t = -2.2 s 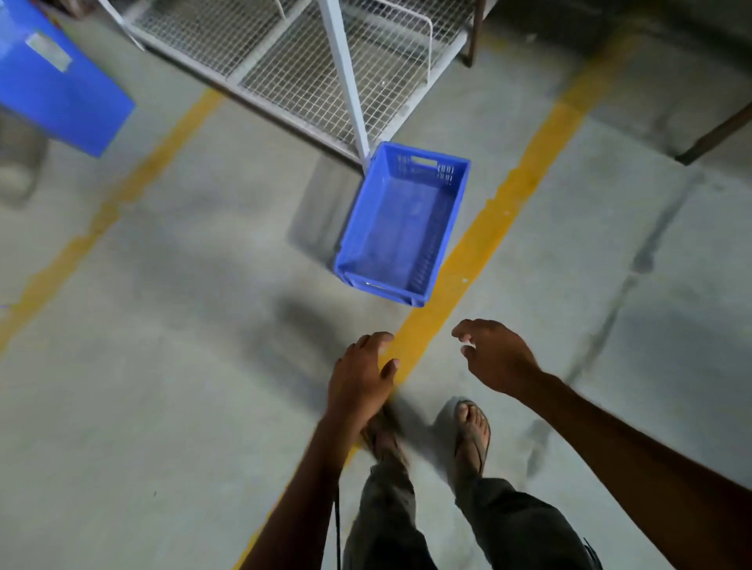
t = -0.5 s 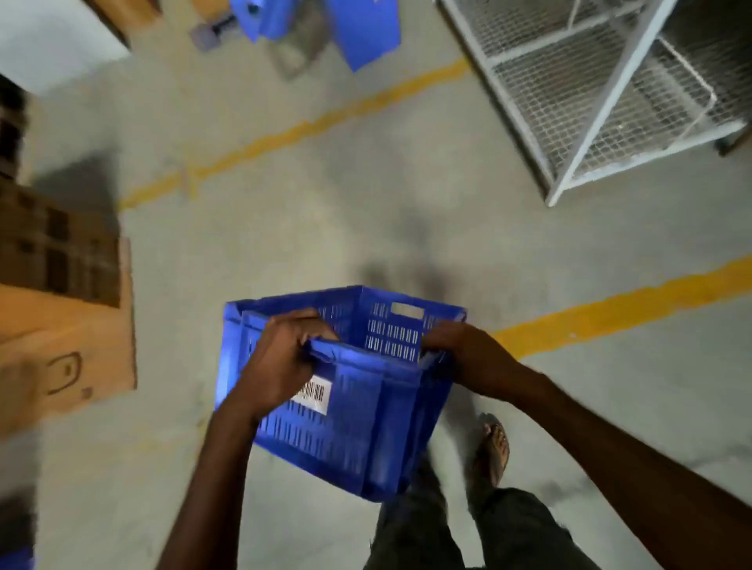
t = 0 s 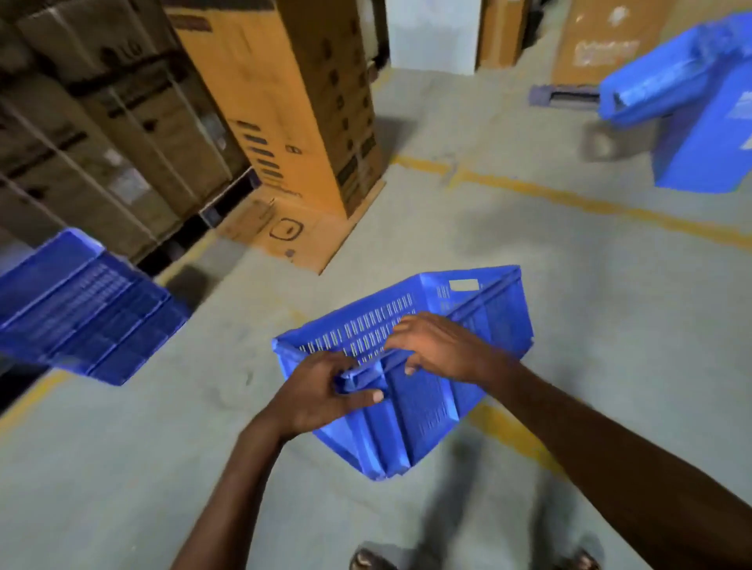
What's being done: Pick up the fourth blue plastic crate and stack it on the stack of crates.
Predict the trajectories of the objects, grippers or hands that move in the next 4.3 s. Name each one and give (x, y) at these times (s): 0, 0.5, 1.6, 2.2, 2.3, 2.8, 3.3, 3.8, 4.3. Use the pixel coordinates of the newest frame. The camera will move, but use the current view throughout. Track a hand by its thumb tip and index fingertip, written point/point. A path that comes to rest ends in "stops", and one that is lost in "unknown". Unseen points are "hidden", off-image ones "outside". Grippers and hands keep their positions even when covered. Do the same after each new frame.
blue plastic crate with barcode label: (405, 364) (187, 348) outside outside outside (13, 262) (47, 263) (62, 252) (66, 243)
left hand: (375, 391)/(338, 386) (114, 361)/(83, 347) outside outside outside outside outside outside outside
right hand: (406, 371)/(390, 352) (225, 284)/(203, 287) outside outside outside outside outside outside outside

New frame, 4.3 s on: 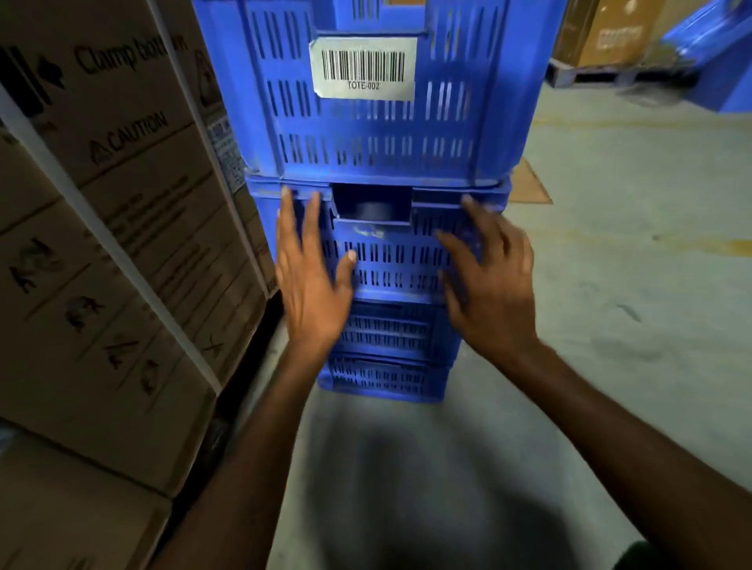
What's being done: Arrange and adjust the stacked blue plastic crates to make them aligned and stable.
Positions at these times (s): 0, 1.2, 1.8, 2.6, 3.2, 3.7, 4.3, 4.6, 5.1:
blue plastic crate with barcode label: (378, 82) (378, 82) (378, 82) (378, 82) (378, 82) (378, 82) (378, 82) (378, 82) (373, 59)
left hand: (352, 247)/(315, 205) (372, 359)/(371, 373) (379, 348)/(375, 357) (394, 297)/(395, 275) (403, 305)/(402, 276) (387, 306)/(399, 280) (372, 303)/(377, 283) (387, 262)/(383, 255) (416, 187)/(409, 163)
right hand: (451, 269)/(453, 230) (449, 364)/(459, 353) (457, 359)/(456, 361) (478, 277)/(476, 276) (485, 279)/(485, 285) (470, 287)/(475, 286) (468, 292)/(474, 289) (454, 272)/(469, 250) (504, 150)/(515, 164)

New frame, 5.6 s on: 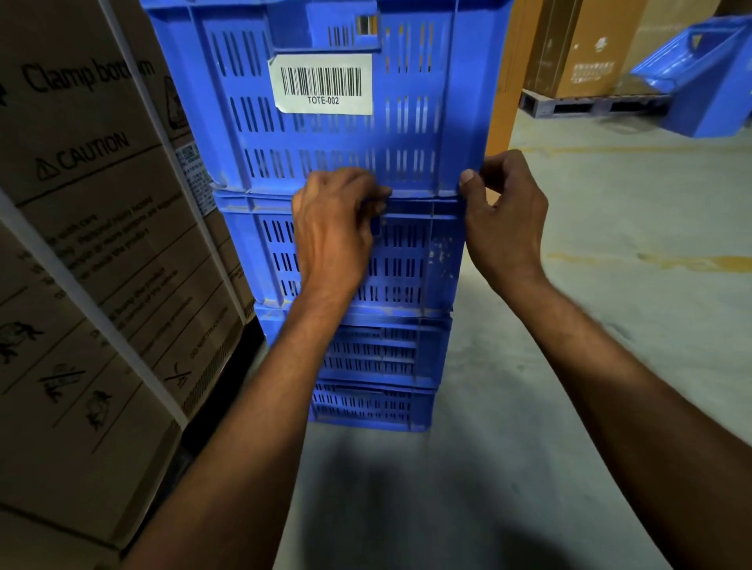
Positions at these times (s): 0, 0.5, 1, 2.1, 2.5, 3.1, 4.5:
blue plastic crate with barcode label: (335, 92) (332, 101) (331, 107) (383, 96) (381, 107) (363, 136) (363, 136)
left hand: (368, 206)/(380, 196) (394, 197)/(387, 197) (384, 203)/(400, 192) (222, 208)/(221, 190) (227, 216)/(218, 184) (258, 307)/(251, 313) (407, 59)/(412, 44)
right hand: (471, 171)/(477, 175) (453, 208)/(472, 177) (451, 207)/(475, 178) (318, 203)/(296, 183) (324, 212)/(301, 187) (352, 320)/(350, 313) (557, 131)/(499, 125)

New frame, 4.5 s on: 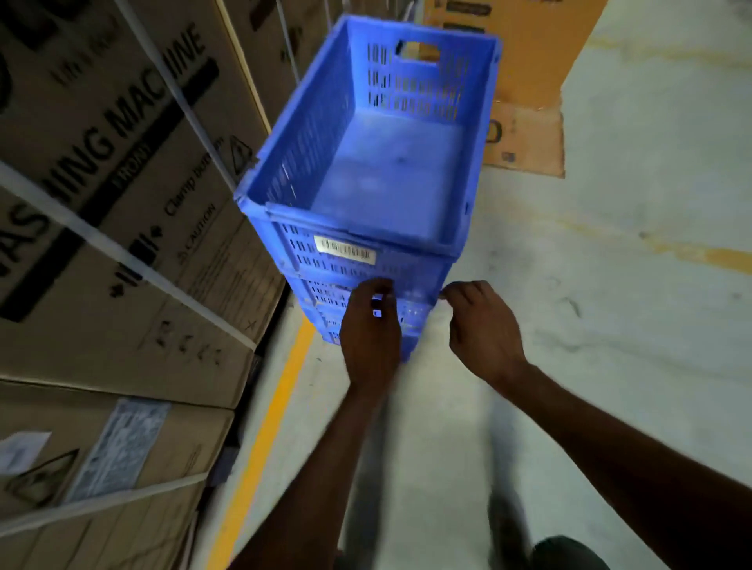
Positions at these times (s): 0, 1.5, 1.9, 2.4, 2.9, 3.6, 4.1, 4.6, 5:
blue plastic crate with barcode label: (376, 165) (390, 178) (387, 176) (411, 146) (422, 146) (419, 216) stops
left hand: (389, 294)/(394, 285) (437, 312)/(432, 294) (434, 302)/(430, 300) (442, 298)/(436, 292) (447, 296)/(443, 295) (440, 324)/(436, 315) (422, 330)/(422, 332) (427, 331)/(421, 326) (430, 323)/(423, 320)
right hand: (470, 322)/(447, 297) (447, 255)/(438, 259) (444, 258)/(438, 261) (444, 256)/(440, 259) (465, 229)/(461, 222) (442, 299)/(432, 293) (430, 291)/(434, 293) (435, 289)/(428, 292) (435, 286)/(433, 287)

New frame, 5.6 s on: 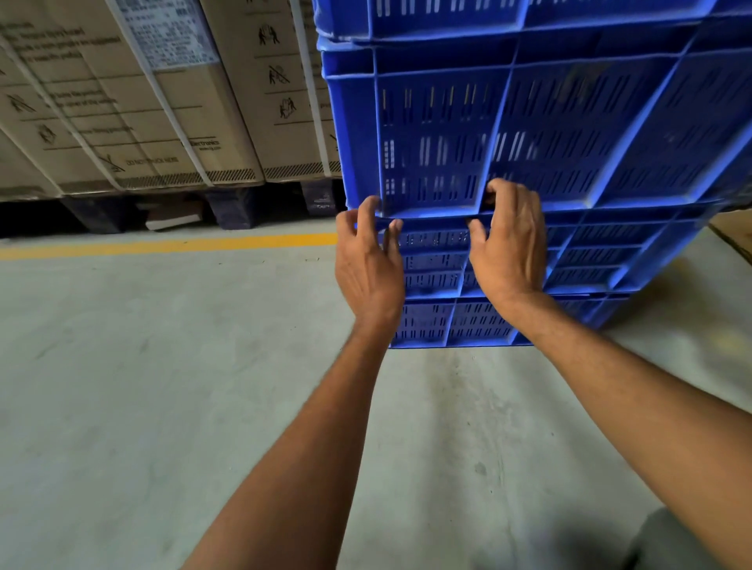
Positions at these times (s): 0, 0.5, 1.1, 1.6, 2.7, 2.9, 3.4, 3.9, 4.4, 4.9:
left hand: (394, 223)/(379, 203) (389, 227)/(378, 203) (388, 228)/(383, 203) (390, 225)/(377, 207) (370, 283)/(370, 269) (372, 300)/(377, 287) (373, 303)/(369, 307) (389, 311)/(387, 306) (420, 309)/(425, 298) (491, 298)/(496, 290)
right hand: (476, 222)/(494, 190) (478, 221)/(492, 187) (471, 222)/(495, 194) (477, 221)/(488, 198) (460, 285)/(464, 272) (441, 301)/(440, 285) (437, 294)/(445, 301) (478, 303)/(486, 295) (504, 302)/(509, 305) (572, 300)/(579, 288)

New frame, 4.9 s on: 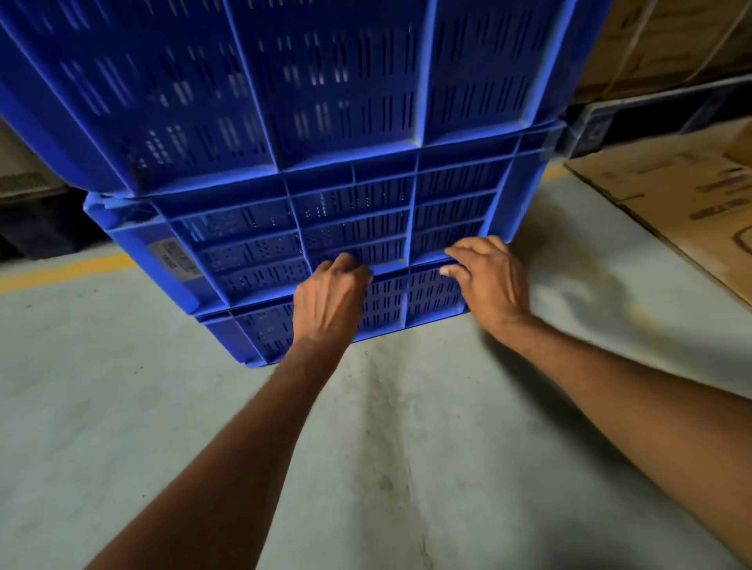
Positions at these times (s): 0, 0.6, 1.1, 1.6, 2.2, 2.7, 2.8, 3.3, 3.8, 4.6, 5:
left hand: (356, 281)/(361, 272) (377, 266)/(373, 265) (383, 286)/(395, 279) (406, 260)/(410, 255) (426, 156)/(429, 143) (431, 150)/(420, 149) (441, 137)/(418, 148) outside outside outside outside
right hand: (447, 266)/(451, 251) (470, 251)/(474, 250) (504, 258)/(504, 256) (506, 228)/(500, 222) (554, 140)/(550, 118) (579, 130)/(553, 138) (569, 141)/(543, 133) outside outside outside outside

